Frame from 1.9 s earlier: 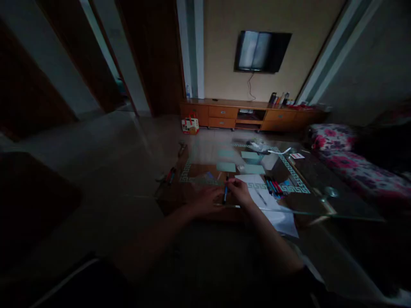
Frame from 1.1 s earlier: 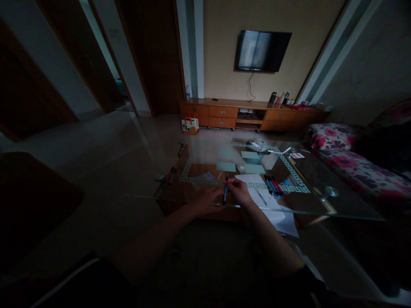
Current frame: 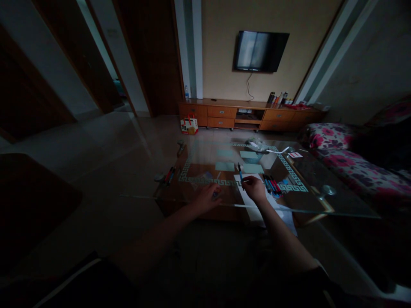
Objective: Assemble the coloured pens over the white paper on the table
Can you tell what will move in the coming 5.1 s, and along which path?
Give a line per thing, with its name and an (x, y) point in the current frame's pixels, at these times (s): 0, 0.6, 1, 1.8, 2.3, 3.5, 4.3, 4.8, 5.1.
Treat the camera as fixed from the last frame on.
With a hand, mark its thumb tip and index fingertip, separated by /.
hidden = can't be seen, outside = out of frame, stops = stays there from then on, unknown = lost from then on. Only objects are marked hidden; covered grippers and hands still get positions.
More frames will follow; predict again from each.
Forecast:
blue marker pen with black cap: (241, 175) (264, 179) (265, 179) (264, 179) (263, 177) (262, 177) (263, 183) stops
blue marker pen: (168, 177) (168, 177) (168, 177) (168, 177) (171, 172) (180, 173) (217, 190) stops
left hand: (221, 200)/(221, 191) (217, 197)/(219, 191) (217, 196)/(218, 192) (201, 183)/(203, 180) (171, 179)/(168, 180) (179, 176)/(179, 176) (212, 190)/(213, 190) (215, 192)/(216, 189) (215, 193)/(213, 192)
right hand: (244, 184)/(243, 181) (265, 187)/(265, 187) (266, 187)/(267, 187) (266, 187)/(267, 187) (262, 183)/(264, 184) (256, 181)/(256, 183) (233, 184)/(235, 195) (230, 185)/(232, 196) (230, 186)/(230, 196)

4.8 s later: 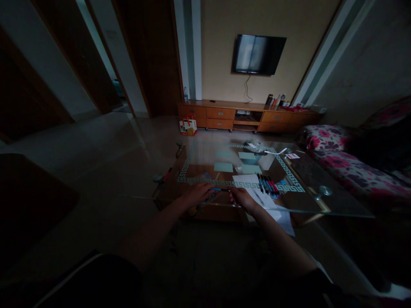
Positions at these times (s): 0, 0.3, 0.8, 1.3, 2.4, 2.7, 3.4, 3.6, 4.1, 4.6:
left hand: (214, 193)/(215, 190) (213, 193)/(212, 192) (213, 194)/(209, 193) stops
right hand: (229, 186)/(231, 196) (228, 186)/(229, 196) (227, 188)/(227, 197) (226, 189)/(226, 197) (226, 191)/(225, 197) (226, 191)/(225, 197) (225, 193)/(226, 191) (230, 185)/(229, 192) (227, 189)/(228, 194) (228, 190)/(228, 190)

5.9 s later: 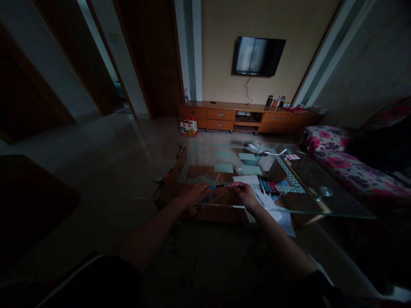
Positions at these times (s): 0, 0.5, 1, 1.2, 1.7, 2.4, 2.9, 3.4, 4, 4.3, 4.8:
blue marker pen: (215, 187) (210, 179) (209, 178) (209, 178) (209, 181) (215, 190) (215, 190) (214, 188) (214, 187) (212, 185) (209, 181)
black pen cap: (221, 186) (216, 176) (214, 175) (214, 175) (215, 177) hidden hidden hidden hidden (219, 184) (216, 179)
left hand: (210, 190)/(210, 190) (208, 185)/(208, 182) (207, 184)/(206, 183) (207, 184)/(207, 183) (207, 184)/(208, 183) (213, 193)/(215, 189) (213, 193)/(215, 190) (210, 191)/(213, 188) (210, 190)/(213, 188) (208, 188)/(210, 186) (206, 185)/(207, 184)
right hand: (232, 187)/(231, 186) (226, 184)/(226, 184) (218, 188)/(216, 185) (218, 188)/(215, 185) (220, 186)/(220, 178) (224, 180)/(222, 188) (220, 186)/(220, 195) (221, 187)/(222, 193) (223, 185)/(223, 190) (227, 182)/(228, 186) (227, 182)/(229, 192)

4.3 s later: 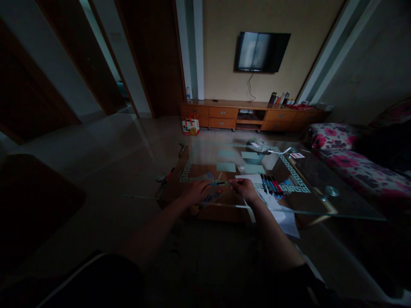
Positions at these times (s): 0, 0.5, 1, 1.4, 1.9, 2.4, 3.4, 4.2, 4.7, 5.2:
right hand: (230, 181)/(230, 186) (230, 181)/(232, 191) (234, 176)/(235, 189) (228, 184)/(232, 182) (229, 187)/(228, 181) (226, 187)/(222, 183) (225, 188)/(221, 182) (230, 177)/(227, 181) (223, 184)/(224, 196) (223, 185)/(224, 194)

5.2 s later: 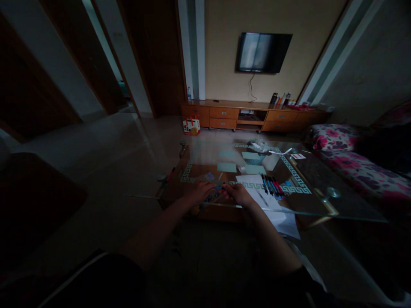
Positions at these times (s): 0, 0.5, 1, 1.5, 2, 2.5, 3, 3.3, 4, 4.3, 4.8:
black pen cap: hidden hidden hidden hidden (223, 185) (222, 185) (223, 184) (223, 184) (223, 184) (224, 183) (230, 179)
right hand: (224, 185)/(225, 195) (223, 185)/(224, 195) (224, 185)/(225, 195) (222, 190)/(222, 190) (226, 182)/(227, 193) (225, 183)/(226, 185) (226, 183)/(227, 186) (226, 183)/(227, 183) (227, 184)/(229, 180) (229, 183)/(232, 178) (234, 177)/(238, 173)

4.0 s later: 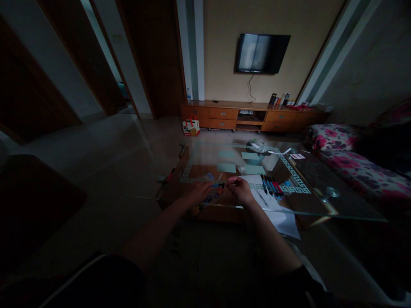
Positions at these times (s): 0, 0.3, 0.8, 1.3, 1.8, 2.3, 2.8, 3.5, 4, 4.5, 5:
black pen cap: (222, 184) (224, 183) (230, 180) (232, 178) (227, 179) (232, 177) (234, 177) (235, 182) (238, 182) (236, 181) (234, 182)
right hand: (226, 184)/(229, 181) (229, 183)/(232, 178) (233, 177)/(238, 174) (237, 175)/(241, 172) (231, 178)/(235, 174) (238, 175)/(241, 172) (241, 174)/(242, 173) (238, 183)/(235, 177) (241, 180)/(240, 174) (238, 186)/(233, 179) (235, 187)/(232, 182)

